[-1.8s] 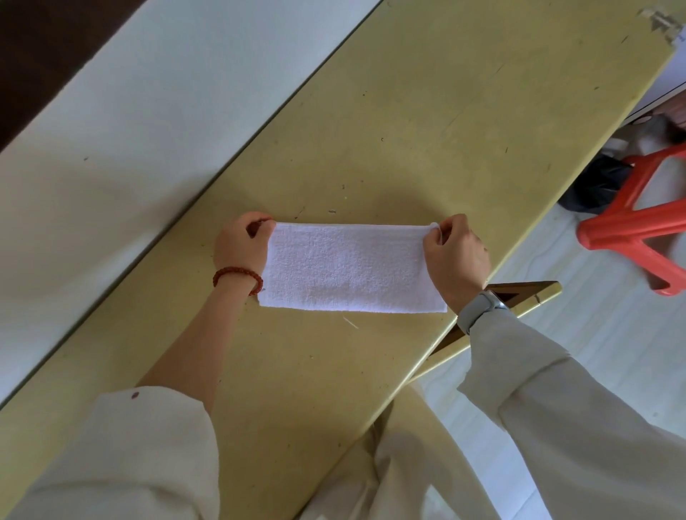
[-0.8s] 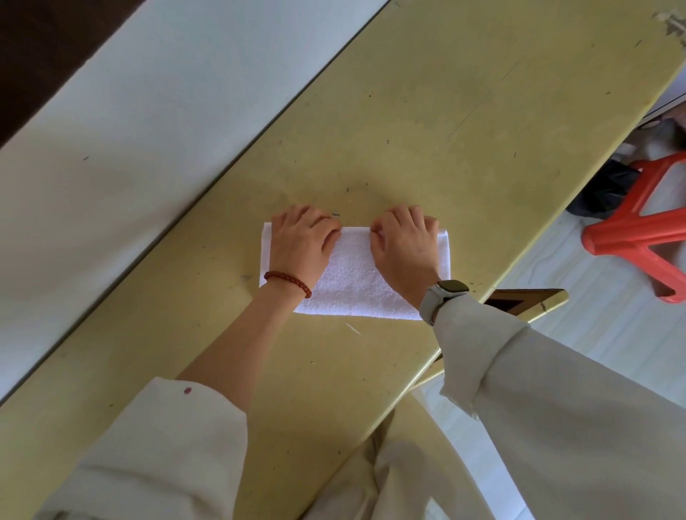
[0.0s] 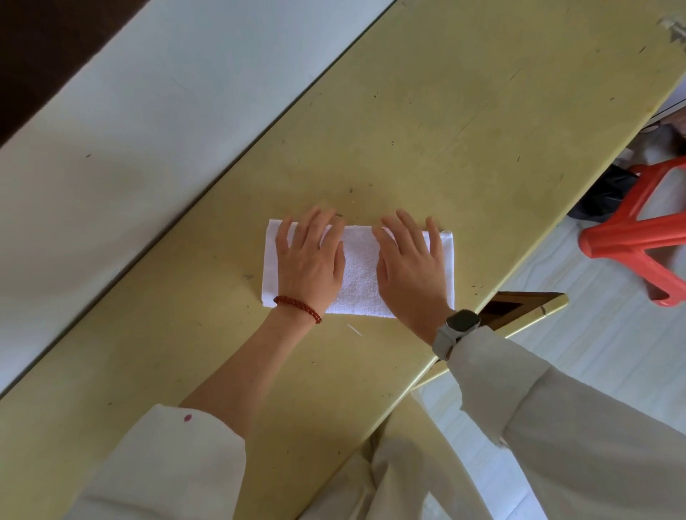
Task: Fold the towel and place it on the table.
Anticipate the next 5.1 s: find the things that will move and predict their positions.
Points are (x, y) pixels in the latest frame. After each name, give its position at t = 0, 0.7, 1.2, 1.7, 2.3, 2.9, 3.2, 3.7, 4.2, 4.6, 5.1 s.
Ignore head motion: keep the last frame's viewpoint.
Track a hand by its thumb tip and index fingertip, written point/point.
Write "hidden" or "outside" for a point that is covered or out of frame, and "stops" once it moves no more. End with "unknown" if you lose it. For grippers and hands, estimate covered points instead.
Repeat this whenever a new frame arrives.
white towel: (359, 270) (356, 272) (359, 272) (370, 277) (366, 273) (356, 234) (366, 245) (369, 255) (369, 254) (369, 249) (374, 249)
left hand: (334, 241)/(339, 225) (298, 272)/(289, 254) (280, 266)/(261, 269) (318, 270)/(317, 262) (288, 272)/(313, 251) (290, 198)/(303, 184) (344, 274)/(347, 261) (355, 302)/(358, 297) (343, 300)/(347, 305) (381, 277)/(382, 262) (372, 268)/(382, 254)
right hand: (391, 248)/(382, 230) (375, 278)/(368, 242) (355, 288)/(348, 260) (378, 255)/(362, 244) (347, 220)/(348, 224) (372, 169)/(365, 171) (408, 238)/(393, 230) (421, 258)/(414, 241) (411, 269)/(412, 247) (409, 209)/(404, 199) (419, 194)/(405, 178)

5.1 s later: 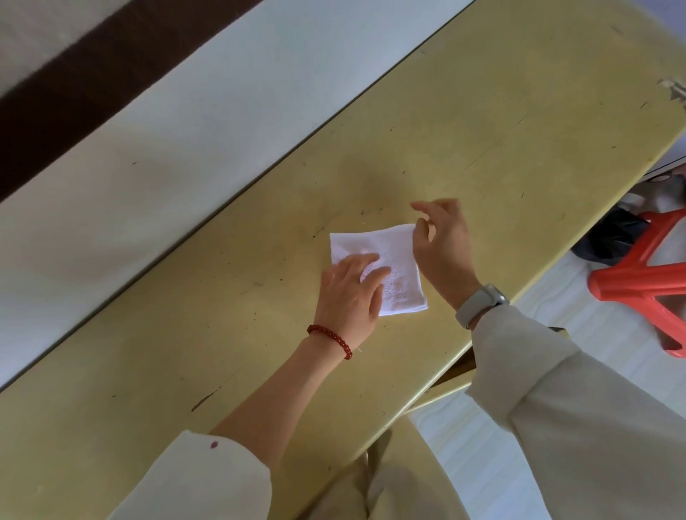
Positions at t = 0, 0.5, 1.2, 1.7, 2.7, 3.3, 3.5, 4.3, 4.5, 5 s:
white towel: (379, 268) (374, 270) (377, 279) (371, 278) outside hidden hidden hidden hidden hidden
left hand: (376, 286)/(387, 274) (360, 273)/(352, 238) (348, 301)/(338, 309) (343, 289)/(324, 279) outside unknown
right hand: (426, 220)/(413, 205) (384, 276)/(384, 247) (417, 266)/(415, 261) (407, 273)/(408, 270) outside unknown

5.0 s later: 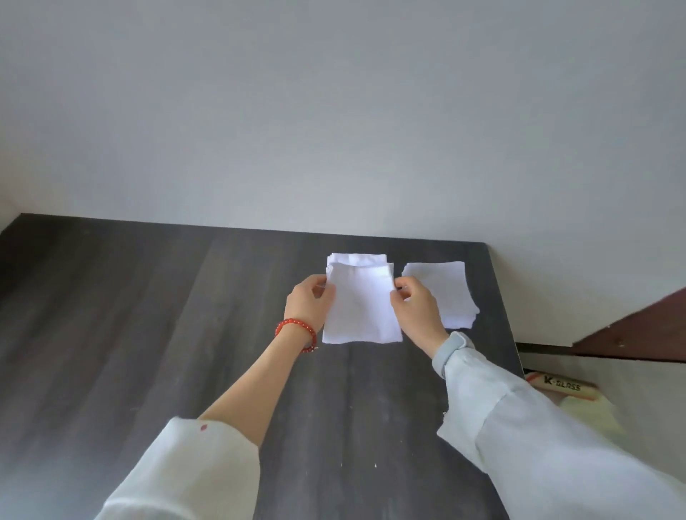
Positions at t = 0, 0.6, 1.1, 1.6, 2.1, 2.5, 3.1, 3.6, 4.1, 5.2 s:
white towel: (361, 305) (356, 279) (354, 276) (355, 277) (355, 277) (358, 276) (363, 248) (363, 241) stops
stack of folded white towels: (358, 262) (358, 262) (358, 262) (358, 262) (358, 262) (356, 285) (362, 256) (361, 248) (362, 246) (366, 244)
stack of folded white towels: (442, 293) (442, 293) (442, 293) (442, 293) (442, 293) (433, 292) (420, 257) (418, 251) stops
left hand: (331, 283)/(332, 278) (329, 259)/(329, 258) (332, 264)/(336, 250) (343, 272)/(337, 252) (341, 301)/(331, 312) (350, 282)/(336, 295) (360, 256)/(345, 267) (359, 247)/(347, 259) (370, 244)/(368, 259) (356, 235)/(347, 218)
right hand: (396, 291)/(390, 290) (383, 270)/(383, 269) (369, 277)/(364, 260) (371, 273)/(369, 257) (466, 314)/(462, 312) (453, 295)/(447, 300) (436, 265)/(431, 270) (437, 256)/(430, 266) (423, 249)/(412, 253) (440, 235)/(443, 224)

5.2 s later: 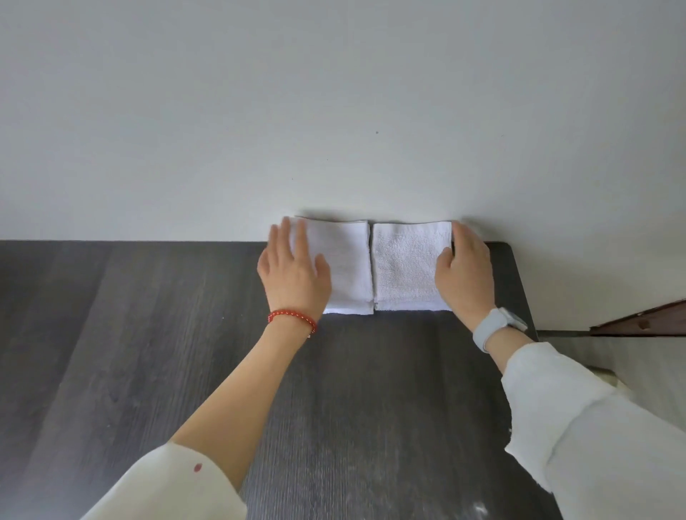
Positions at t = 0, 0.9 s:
left hand: (317, 255)/(302, 226) (351, 263)/(349, 234)
right hand: (448, 247)/(452, 226) (395, 263)/(392, 233)

